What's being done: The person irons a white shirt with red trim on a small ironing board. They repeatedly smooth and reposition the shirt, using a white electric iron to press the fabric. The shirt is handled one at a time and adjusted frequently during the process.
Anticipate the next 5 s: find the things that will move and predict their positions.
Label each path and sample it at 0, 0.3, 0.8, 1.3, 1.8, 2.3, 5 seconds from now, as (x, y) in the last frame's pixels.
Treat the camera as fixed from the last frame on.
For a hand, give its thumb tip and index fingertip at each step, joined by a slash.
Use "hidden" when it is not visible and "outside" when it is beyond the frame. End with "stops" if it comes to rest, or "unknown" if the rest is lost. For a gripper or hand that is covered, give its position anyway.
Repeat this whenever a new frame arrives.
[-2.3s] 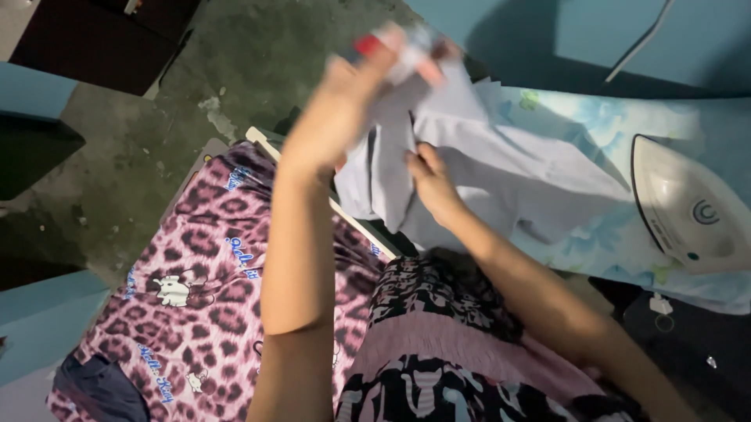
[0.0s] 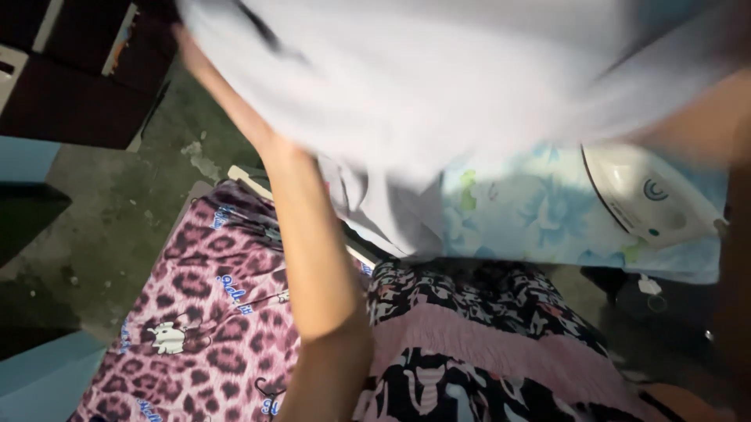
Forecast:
white shirt with red trim: (434, 88) (439, 194) (431, 103) (464, 82) (481, 174) (466, 166) (473, 151)
left hand: (231, 62)/(246, 29) (318, 193)/(348, 178) (310, 69)/(271, 30) (155, 72)/(181, 27) (333, 201)/(357, 190) (371, 230)/(366, 225) (318, 160)/(324, 161)
right hand: (611, 108)/(609, 85) (521, 289)/(489, 251) (588, 231)/(569, 205) unknown

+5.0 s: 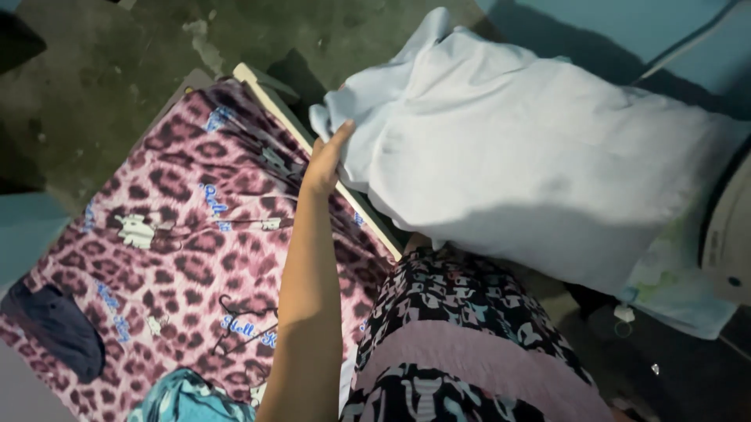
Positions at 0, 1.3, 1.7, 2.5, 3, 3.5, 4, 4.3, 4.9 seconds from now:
white shirt with red trim: (516, 158) (503, 158) (497, 143) (536, 184) (527, 181) (511, 141) (478, 138) (458, 134) (479, 130)
white electric iron: hidden (454, 141) (606, 163) (552, 148) (539, 119) (622, 204) (394, 160) (352, 187) (442, 170)
left hand: (347, 122)/(350, 123) (337, 124)/(341, 133) (335, 121)/(321, 120) (421, 28)/(417, 27) (403, 37)/(398, 36) (368, 167)/(380, 174) (309, 161)/(313, 163) (292, 157)/(295, 160) (339, 187)/(346, 188)

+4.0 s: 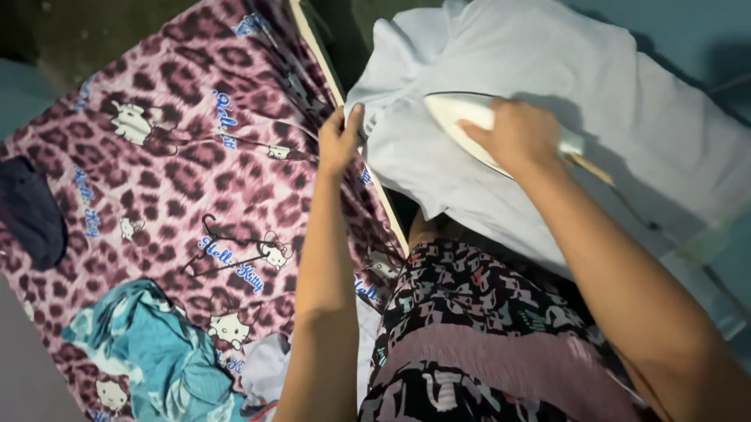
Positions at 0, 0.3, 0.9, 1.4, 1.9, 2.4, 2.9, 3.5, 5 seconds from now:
white shirt with red trim: (546, 129) (526, 119) (526, 120) (527, 113) (503, 101) (507, 108) (527, 115) (525, 108) (543, 142)
white electric iron: (493, 131) (453, 151) (550, 155) (612, 199) (442, 141) (518, 192) (470, 98) (483, 109) (685, 228)
left hand: (357, 107)/(356, 109) (337, 97)/(337, 102) (364, 143)/(366, 145) (395, 180)/(401, 175) (349, 200)/(353, 205) (348, 199)/(352, 203) (342, 199)/(340, 202) (365, 153)/(367, 159) (392, 101)/(376, 99)
right hand: (462, 132)/(491, 117) (420, 168)/(438, 145) (525, 146)/(562, 141) (610, 201)/(649, 204) (413, 150)/(443, 138) (486, 209)/(513, 192) (437, 90)/(474, 84) (453, 109)/(484, 95) (691, 212)/(717, 232)

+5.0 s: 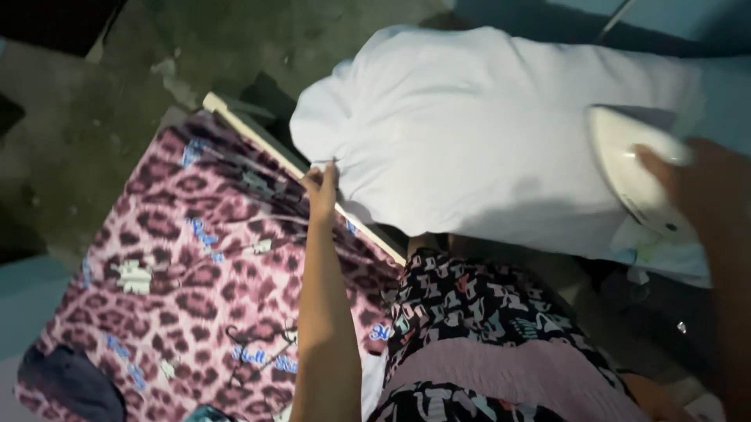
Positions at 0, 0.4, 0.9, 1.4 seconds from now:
white electric iron: (643, 170) (505, 171) (716, 178) (707, 147)
left hand: (331, 167)/(319, 169) (335, 160)/(329, 168) (342, 183)/(350, 186) (261, 238)/(269, 214)
right hand: (638, 154)/(675, 160) (468, 185)/(493, 171) (722, 148)/outside (723, 122)/(743, 142)

